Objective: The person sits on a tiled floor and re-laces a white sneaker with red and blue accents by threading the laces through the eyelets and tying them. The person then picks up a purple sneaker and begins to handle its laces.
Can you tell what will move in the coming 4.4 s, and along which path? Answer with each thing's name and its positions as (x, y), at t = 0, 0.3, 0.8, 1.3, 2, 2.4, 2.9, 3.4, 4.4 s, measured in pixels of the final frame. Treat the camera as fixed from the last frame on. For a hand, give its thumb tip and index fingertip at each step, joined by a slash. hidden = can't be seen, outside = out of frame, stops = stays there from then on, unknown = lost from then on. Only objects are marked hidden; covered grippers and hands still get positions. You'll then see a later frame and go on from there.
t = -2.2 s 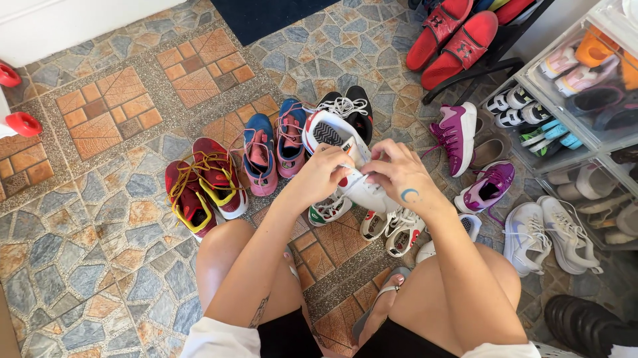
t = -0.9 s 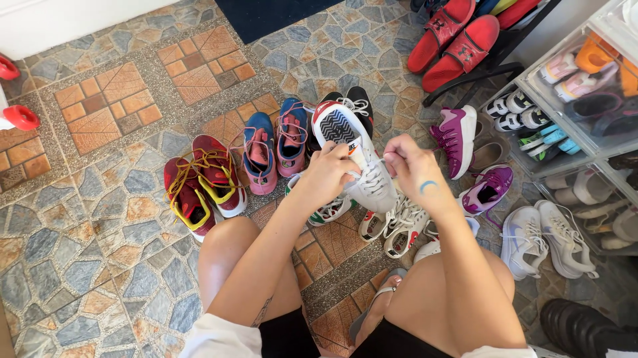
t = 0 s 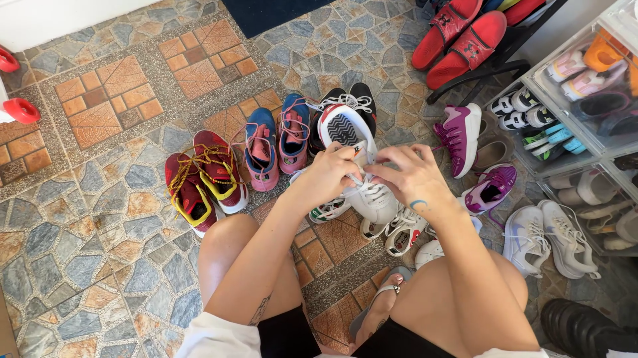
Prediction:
white sneaker with red swoosh: (359, 167) (354, 169) (356, 171) (344, 184) (361, 176) (357, 161) (355, 153) (358, 130) (348, 132)
left hand: (352, 187)/(358, 181) (347, 189)/(354, 184) (346, 189)/(353, 184) (344, 192)/(352, 189) (349, 187)/(359, 178) (353, 183)/(362, 173) (353, 179)/(363, 174) (351, 164)/(362, 151) (355, 165)/(360, 157)
right hand: (375, 185)/(369, 171) (380, 182)/(377, 173) (389, 186)/(371, 174) (374, 198)/(364, 192) (376, 181)/(373, 172) (397, 158)/(396, 148) (381, 165)/(387, 149) (383, 253)/(351, 241) (379, 162)/(383, 158)

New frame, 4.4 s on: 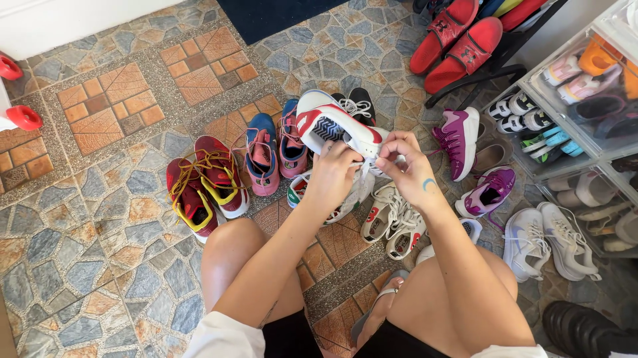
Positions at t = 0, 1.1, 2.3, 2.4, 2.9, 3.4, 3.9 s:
white sneaker with red swoosh: (345, 134) (338, 142) (338, 136) (343, 137) (323, 123) (324, 124) (334, 143)
left hand: (353, 167)/(358, 159) (355, 147)/(354, 162) (344, 134)/(338, 141) (334, 131)/(335, 141) (324, 125)/(320, 137) (328, 127)/(321, 132) (342, 139)/(337, 143)
right hand: (376, 164)/(381, 160) (373, 150)/(376, 145) (365, 156)/(366, 151) (394, 147)/(389, 148) (381, 167)/(371, 172) (366, 205)/(370, 203) (364, 155)/(365, 151)

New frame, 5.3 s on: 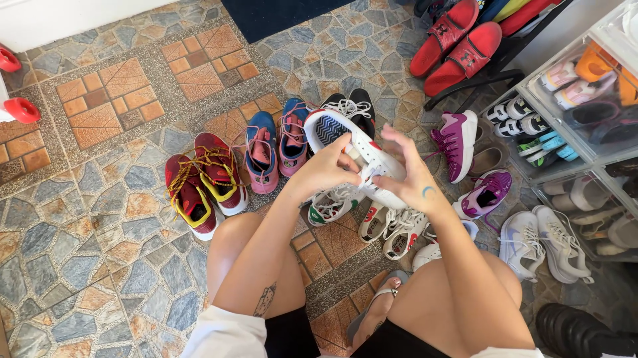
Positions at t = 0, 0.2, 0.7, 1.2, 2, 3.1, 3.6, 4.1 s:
white sneaker with red swoosh: (356, 157) (351, 155) (350, 169) (359, 184) (363, 191) (351, 157) (342, 168) (333, 136)
left hand: (359, 182)/(353, 137) (354, 180)/(357, 146) (354, 177)/(355, 161) (360, 181)/(359, 173) (361, 180)/(359, 173) (352, 179)/(357, 173) (346, 182)/(347, 174) (338, 156)/(341, 145)
right hand: (375, 181)/(380, 141) (374, 183)/(364, 169) (366, 186)/(366, 176) (369, 194)/(374, 183) (370, 193)/(376, 185) (383, 167)/(384, 162) (469, 133)/(479, 134) (358, 242)/(366, 246)

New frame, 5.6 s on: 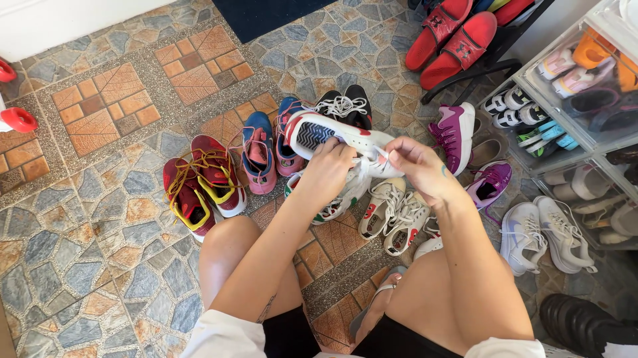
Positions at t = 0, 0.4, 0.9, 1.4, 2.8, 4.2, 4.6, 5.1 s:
white sneaker with red swoosh: (345, 146) (360, 150) (352, 152) (344, 149) (342, 160) (342, 183) (323, 188) (321, 186)
left hand: (350, 165)/(351, 155) (358, 170)/(362, 153) (351, 170)/(354, 149) (335, 167)/(341, 138) (336, 184)/(352, 155) (341, 193)/(350, 167) (338, 190)/(346, 175) (339, 188)/(341, 173)
right hand: (389, 154)/(386, 155) (381, 162)/(387, 166) (443, 129)/(436, 134) (482, 131)/(479, 130) (376, 176)/(364, 163) (366, 185)/(358, 180) (364, 187)/(365, 181) (345, 183)/(353, 178)

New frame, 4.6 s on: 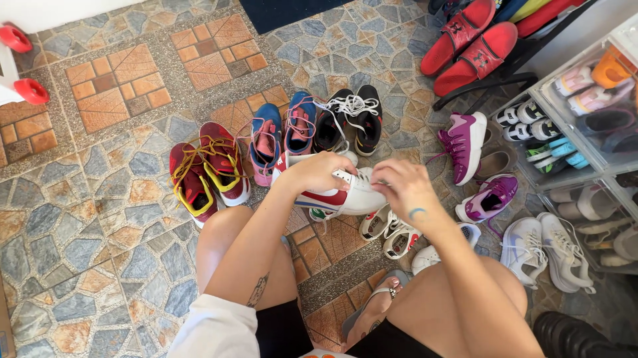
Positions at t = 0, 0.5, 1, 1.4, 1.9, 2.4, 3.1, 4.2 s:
white sneaker with red swoosh: (331, 185) (329, 183) (329, 171) (340, 167) (350, 213) (337, 190) (333, 157) (328, 136)
left hand: (346, 189)/(355, 174) (347, 186)/(350, 172) (349, 177)/(347, 164) (351, 166)/(352, 157) (354, 205)/(359, 197) (350, 192)/(350, 182) (342, 167)/(342, 162) (340, 148)/(340, 144)
right hand: (374, 188)/(376, 181) (354, 183)/(363, 178) (358, 177)/(366, 162) (351, 178)/(361, 172) (413, 137)/(418, 126) (361, 196)/(365, 191) (349, 198)/(355, 193) (345, 229)/(357, 201)

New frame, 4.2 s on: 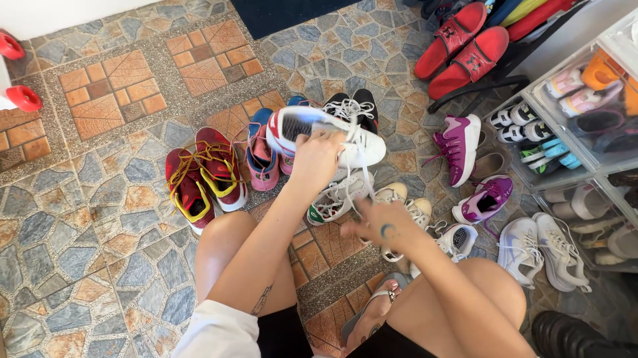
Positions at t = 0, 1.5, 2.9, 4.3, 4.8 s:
white sneaker with red swoosh: (327, 138) (333, 135) (341, 143) (359, 175) (355, 173)
left hand: (339, 150)/(339, 147) (339, 149)/(345, 143) (341, 173)/(350, 167) (338, 188)/(355, 181) (340, 187)/(354, 183)
right hand: (344, 231)/(356, 203) (363, 218)/(361, 213) (365, 214)/(360, 208) (454, 138)/(458, 132) (379, 195)/(374, 187)

